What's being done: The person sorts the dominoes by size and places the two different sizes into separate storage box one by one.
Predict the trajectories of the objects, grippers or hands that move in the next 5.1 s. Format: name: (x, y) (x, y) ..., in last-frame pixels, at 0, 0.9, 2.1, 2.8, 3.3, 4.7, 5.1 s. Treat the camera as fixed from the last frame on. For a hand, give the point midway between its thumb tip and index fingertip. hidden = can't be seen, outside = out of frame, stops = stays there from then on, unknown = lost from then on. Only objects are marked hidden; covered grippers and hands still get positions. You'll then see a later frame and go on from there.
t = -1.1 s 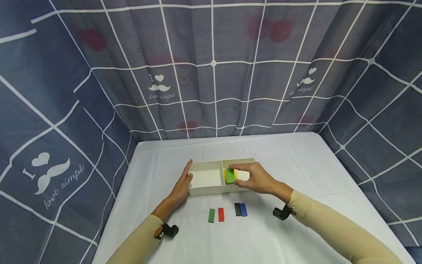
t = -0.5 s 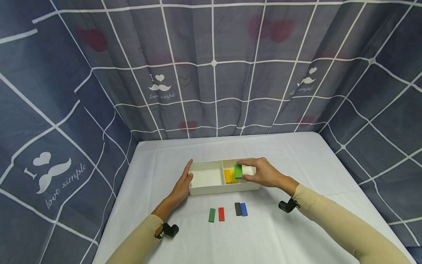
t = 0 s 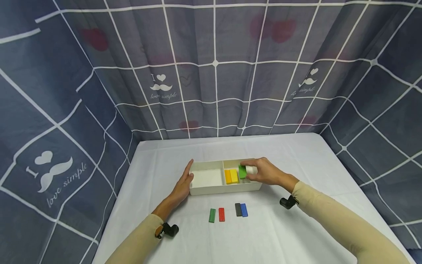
right hand: (242, 171) (240, 175) (239, 178) (239, 166) (252, 151) (257, 161) (257, 163)

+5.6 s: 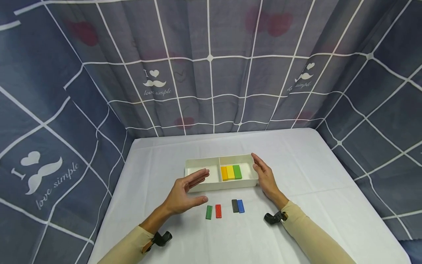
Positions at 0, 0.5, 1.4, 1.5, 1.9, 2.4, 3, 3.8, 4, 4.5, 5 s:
small dark green domino: (209, 212) (209, 212) (209, 212) (209, 212) (209, 212) (209, 212) (209, 213) (209, 213) (209, 213) (209, 210) (208, 200)
left hand: (205, 186) (210, 197) (209, 210) (209, 211) (210, 212) (209, 216) (210, 215) (211, 214) (211, 214) (210, 213) (208, 202)

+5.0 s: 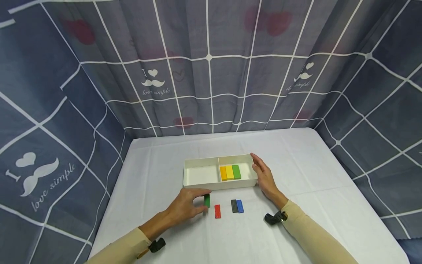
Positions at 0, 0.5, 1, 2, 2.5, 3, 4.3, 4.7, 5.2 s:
small dark green domino: (207, 201) (205, 185) (209, 177) (211, 172) stops
left hand: (208, 203) (206, 187) (210, 179) (213, 173) (215, 174) (216, 174) (216, 174) (216, 173) (217, 169)

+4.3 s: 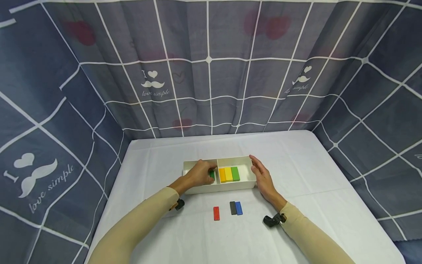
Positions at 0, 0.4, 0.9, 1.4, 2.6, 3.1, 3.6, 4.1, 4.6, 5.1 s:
left hand: (215, 175) (215, 175) (216, 170) (217, 171) (217, 191) (217, 201) (216, 208) (216, 213) stops

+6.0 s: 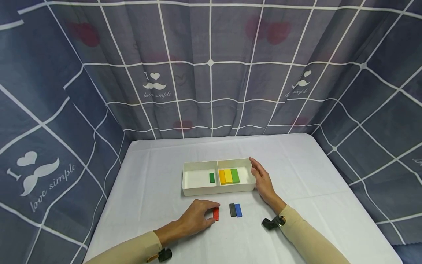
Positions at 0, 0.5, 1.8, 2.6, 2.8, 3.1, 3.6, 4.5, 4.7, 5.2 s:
small red domino: (216, 214) (216, 213) (215, 193) (209, 176) stops
left hand: (217, 215) (217, 214) (214, 194) (208, 178) stops

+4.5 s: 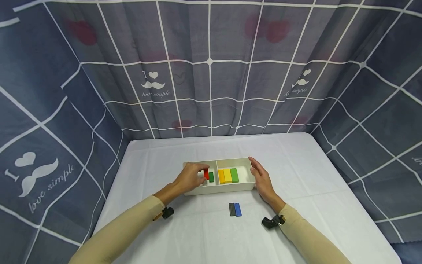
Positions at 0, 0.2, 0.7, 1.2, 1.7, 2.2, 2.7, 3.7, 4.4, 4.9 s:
left hand: (206, 175) (207, 176) (206, 177) (206, 177) (207, 177) (211, 175) (215, 175) (224, 179) (227, 189) (229, 197)

